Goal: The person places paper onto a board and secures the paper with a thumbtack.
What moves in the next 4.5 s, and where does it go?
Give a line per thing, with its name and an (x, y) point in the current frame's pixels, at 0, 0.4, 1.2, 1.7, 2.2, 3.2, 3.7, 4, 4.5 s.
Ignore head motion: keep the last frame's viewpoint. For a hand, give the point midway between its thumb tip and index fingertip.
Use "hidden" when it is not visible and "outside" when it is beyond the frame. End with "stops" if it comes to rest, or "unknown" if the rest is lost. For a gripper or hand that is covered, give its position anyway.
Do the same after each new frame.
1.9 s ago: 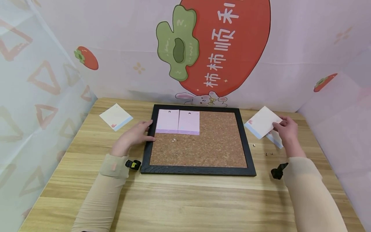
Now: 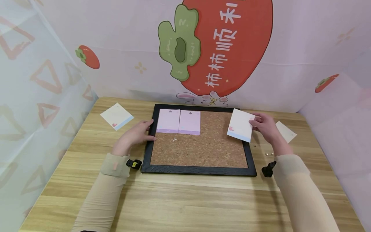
white note paper with blue strip: (241, 125) (231, 126) (219, 125) (217, 123) (213, 123) stops
right hand: (248, 117) (237, 116) (225, 115) (221, 113) (218, 113) (217, 112) (215, 112) stops

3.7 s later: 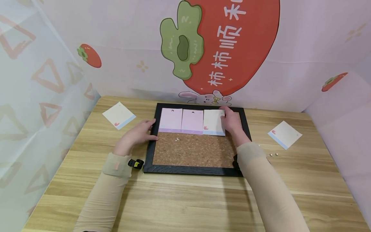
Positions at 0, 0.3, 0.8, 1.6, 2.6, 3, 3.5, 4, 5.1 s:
right hand: (218, 112) (217, 113) (217, 114) (217, 115) (218, 126) (218, 126) (217, 128) (217, 127) (219, 125)

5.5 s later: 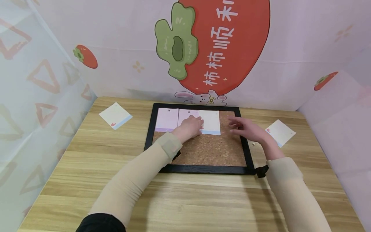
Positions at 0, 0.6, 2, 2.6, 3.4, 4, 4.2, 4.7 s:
right hand: (227, 126) (244, 133) (252, 144) (252, 145) (252, 145) (252, 140) stops

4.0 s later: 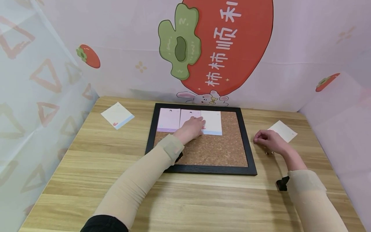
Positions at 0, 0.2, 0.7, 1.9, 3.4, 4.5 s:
small metal thumbtack: (254, 142) (254, 141) (254, 140) (252, 139) (248, 135) (237, 124)
right hand: (254, 141) (253, 140) (253, 139) (252, 140) (249, 135) (237, 126)

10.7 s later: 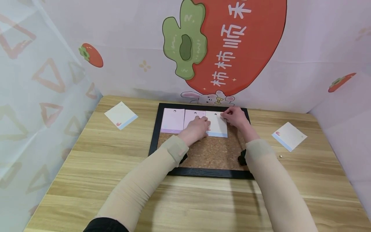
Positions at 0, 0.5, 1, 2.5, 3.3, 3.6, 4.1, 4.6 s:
white note paper with blue strip: (289, 137) (289, 137) (289, 137) (289, 136) (290, 136) (290, 135) (287, 132) (278, 132)
right hand: (220, 115) (226, 119) (244, 122) (297, 127) (298, 135) (300, 134) (301, 129) (286, 125)

